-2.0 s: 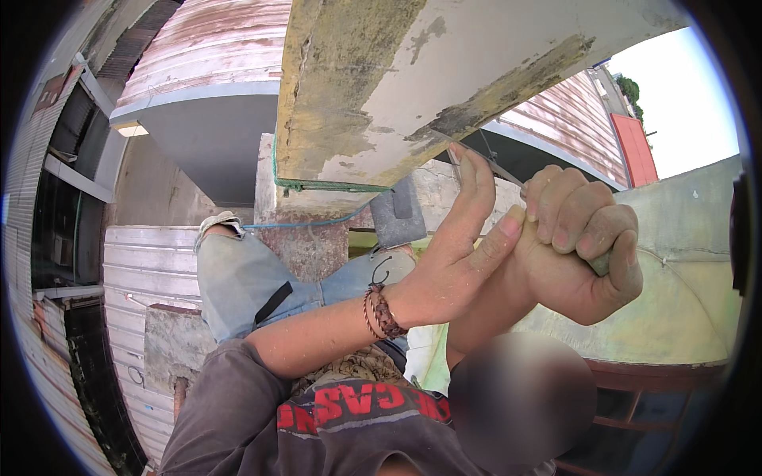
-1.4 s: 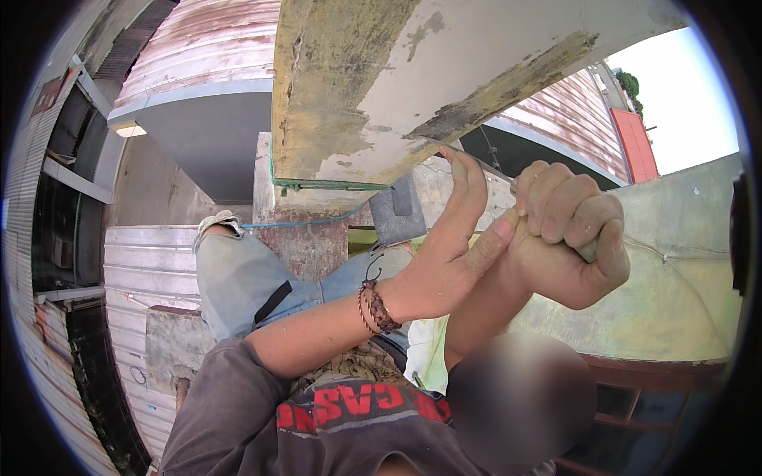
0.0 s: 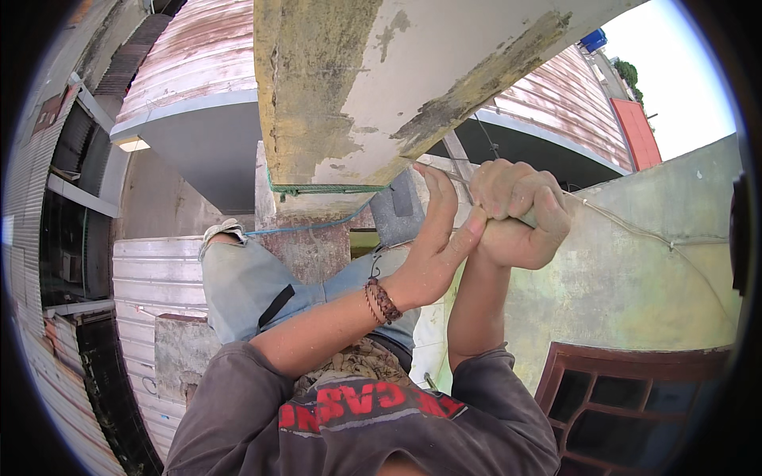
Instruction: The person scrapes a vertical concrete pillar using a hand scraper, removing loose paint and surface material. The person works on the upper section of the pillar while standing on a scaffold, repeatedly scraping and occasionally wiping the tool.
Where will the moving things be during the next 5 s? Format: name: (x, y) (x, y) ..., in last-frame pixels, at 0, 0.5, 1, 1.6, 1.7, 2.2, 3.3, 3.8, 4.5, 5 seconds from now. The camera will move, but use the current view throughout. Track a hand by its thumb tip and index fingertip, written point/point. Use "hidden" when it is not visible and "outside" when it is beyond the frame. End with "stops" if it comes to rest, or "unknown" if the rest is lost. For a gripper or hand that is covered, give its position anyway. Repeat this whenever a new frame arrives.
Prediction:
metal scraper with wooden handle: (464, 181) (485, 185) (471, 200) (486, 205) (480, 211) (488, 204) (473, 207) (478, 210) (467, 214) (454, 211)
left hand: (482, 222)/(442, 159) (500, 250)/(455, 159) (496, 257)/(450, 174) (496, 260)/(476, 179) (492, 260)/(470, 178) (504, 259)/(473, 174) (490, 261)/(457, 177) unknown
right hand: (556, 199)/(521, 217) (583, 230)/(552, 243) (503, 225)/(493, 206) (505, 237)/(500, 217) (501, 240)/(498, 219) (505, 229)/(503, 208) (493, 234)/(492, 215) (500, 235)/(497, 217) (484, 236)/(483, 219) (477, 231)/(475, 213)

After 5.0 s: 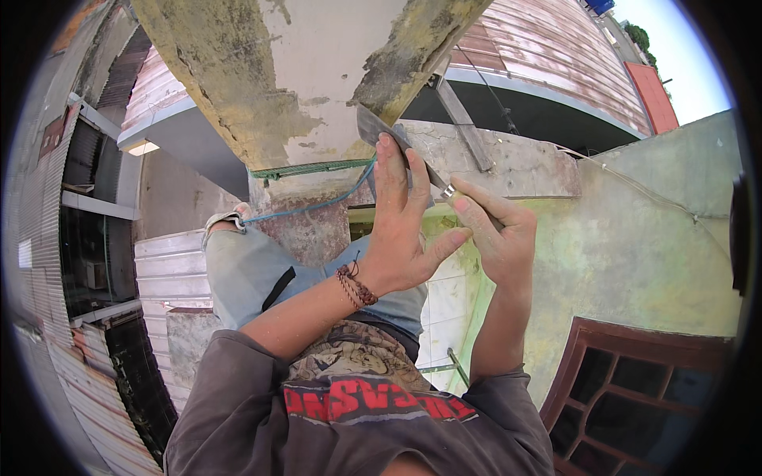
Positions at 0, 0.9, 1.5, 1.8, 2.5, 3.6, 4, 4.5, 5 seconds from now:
metal scraper with wooden handle: (437, 180) (468, 176) (459, 172) (447, 171) (407, 171) (434, 173) (420, 183) (427, 183) (434, 177)
left hand: (466, 236)/(421, 146) (479, 247)/(447, 152) (475, 237)/(423, 145) (472, 238)/(415, 145) (450, 234)/(378, 142) (411, 154)/(450, 173) (398, 159)/(436, 178) (405, 160)/(442, 181) (418, 156)/(454, 184)
right hand: (467, 201)/(464, 180) (482, 199)/(482, 178) (483, 191)/(483, 173) (491, 193)/(493, 173) (441, 180)/(442, 164) (465, 199)/(461, 180) (450, 207)/(449, 190) (455, 208)/(453, 191) (455, 205)/(456, 185)

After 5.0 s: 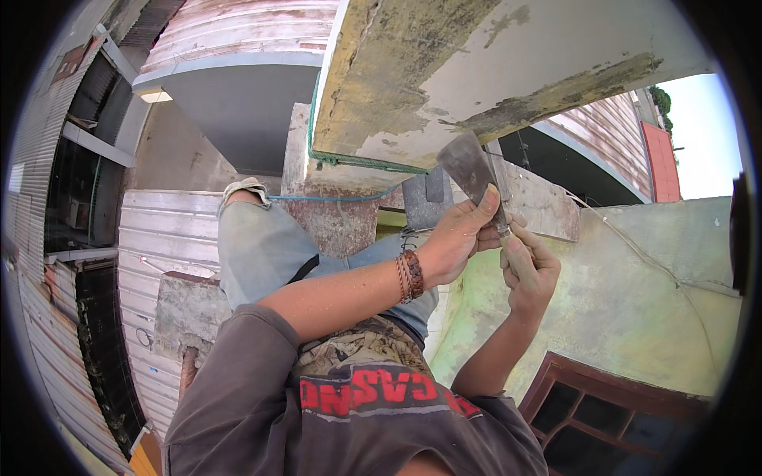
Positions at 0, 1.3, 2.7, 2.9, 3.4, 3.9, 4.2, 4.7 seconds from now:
metal scraper with wooden handle: (492, 205) (335, 186) (342, 173) (352, 164) (333, 167) (342, 168) (375, 164) (325, 169)
left hand: (490, 184)/(507, 214) (309, 247)/(303, 208) (313, 209)/(305, 179) (322, 205)/(317, 172) (306, 210)/(293, 181) (309, 205)/(302, 175) (338, 200)/(332, 170) (303, 207)/(292, 180)
right hand: (504, 233)/(505, 215) (370, 159)/(351, 153) (314, 191)/(397, 140) (319, 185)/(411, 139) (307, 195)/(402, 138) (316, 194)/(399, 145) (325, 186)/(420, 147) (301, 205)/(377, 144)

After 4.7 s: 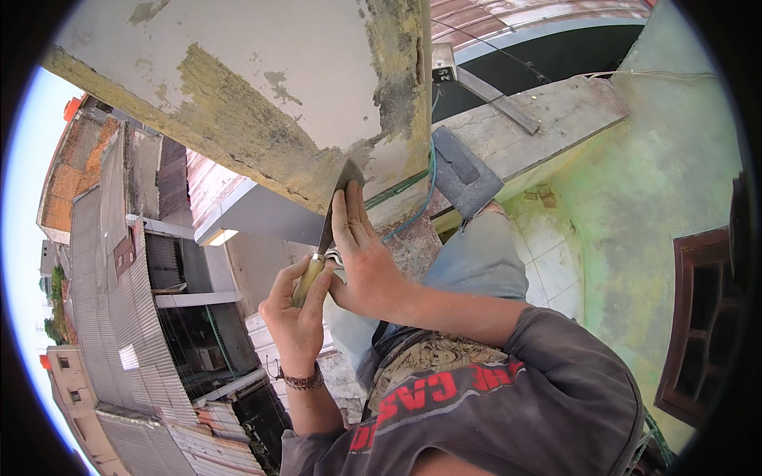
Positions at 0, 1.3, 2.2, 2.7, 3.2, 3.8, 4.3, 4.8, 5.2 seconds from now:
metal scraper with wooden handle: (327, 234) (353, 209) (330, 220) (336, 222) (346, 216) (349, 218) (437, 233) (493, 215) (513, 170)
left hand: (327, 269)/(312, 255) (346, 253)/(330, 236) (325, 259)/(311, 245) (337, 254)/(321, 238) (341, 255)/(324, 242) (346, 257)/(329, 244) (442, 265)/(423, 251) (501, 279)/(485, 254) (523, 230)/(452, 171)
right hand: (333, 266)/(346, 193) (346, 244)/(377, 165) (334, 251)/(360, 173) (334, 251)/(366, 172) (336, 251)/(369, 172) (342, 254)/(376, 174) (444, 259)/(429, 246) (499, 242)/(481, 238) (544, 205)/(534, 174)

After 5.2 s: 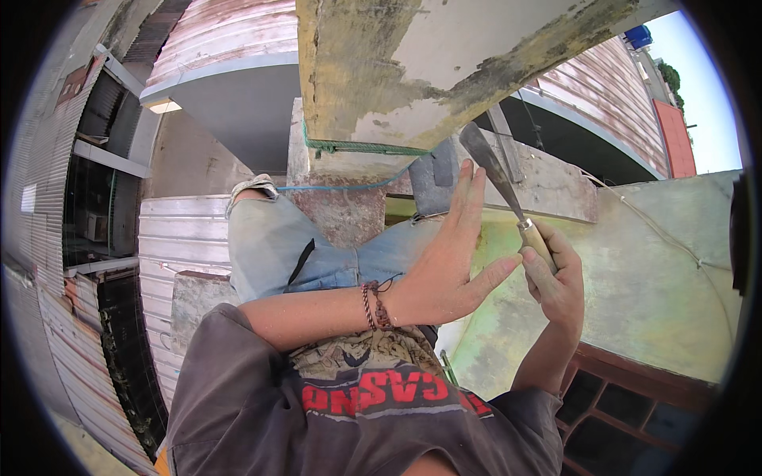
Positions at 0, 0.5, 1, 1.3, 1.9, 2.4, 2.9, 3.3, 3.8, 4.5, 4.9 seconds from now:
metal scraper with wooden handle: (516, 206) (531, 155) (518, 153) (506, 155) (599, 182) hidden hidden hidden hidden hidden (426, 198)
left hand: (510, 264)/(477, 173) (552, 224)/(490, 124) (545, 212)/(485, 127) (534, 203)/(473, 123) (362, 250)/(358, 229) (483, 391)/(494, 359) (514, 412)/(521, 370) (474, 384)/(477, 342) (482, 388)/(486, 358) (501, 430)/(523, 419) (467, 367)/(495, 332)
right hand: (526, 251)/(528, 221) (558, 193)/(556, 160) (552, 195)/(551, 160) (541, 191)/(540, 157) (610, 215)/(601, 197) (529, 164)/(531, 161) (526, 161)/(528, 151) (511, 146)/(515, 137) (516, 129)/(521, 127) (509, 109)/(516, 110) (417, 209)/(419, 207)

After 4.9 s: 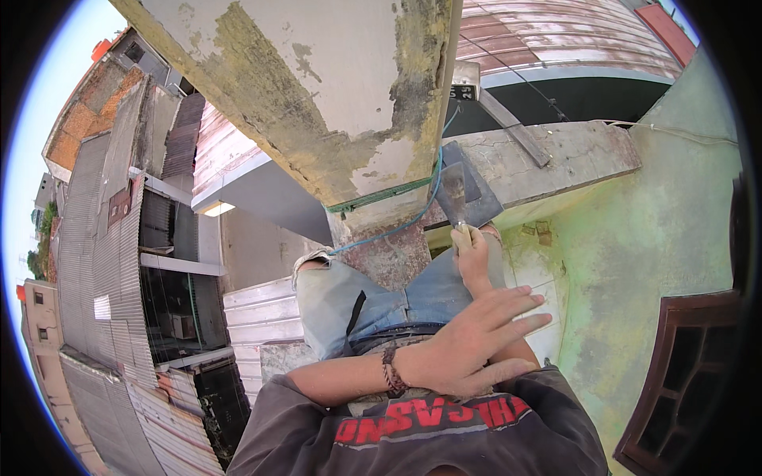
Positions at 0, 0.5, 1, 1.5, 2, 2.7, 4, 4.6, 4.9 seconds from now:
metal scraper with wooden handle: (458, 218) (456, 194) (457, 169) (501, 182) (502, 233) (456, 255) (453, 223) (464, 215) (469, 169)
left hand: (511, 366)/(531, 323) (472, 339)/(489, 314) (537, 287)/(545, 258) (468, 275)/(477, 256) (361, 291)/(355, 256) (411, 310)/(406, 306) (433, 217)/(459, 221) (461, 219)/(484, 229) (464, 217)/(456, 188)
right hand: (453, 231)/(456, 228) (459, 208)/(457, 213) (463, 182)/(475, 177) (497, 202)/(506, 201) (501, 253)/(507, 246) (460, 275)/(450, 279) (512, 235)/(497, 222) (567, 204)/(509, 232) (619, 170)/(536, 197)

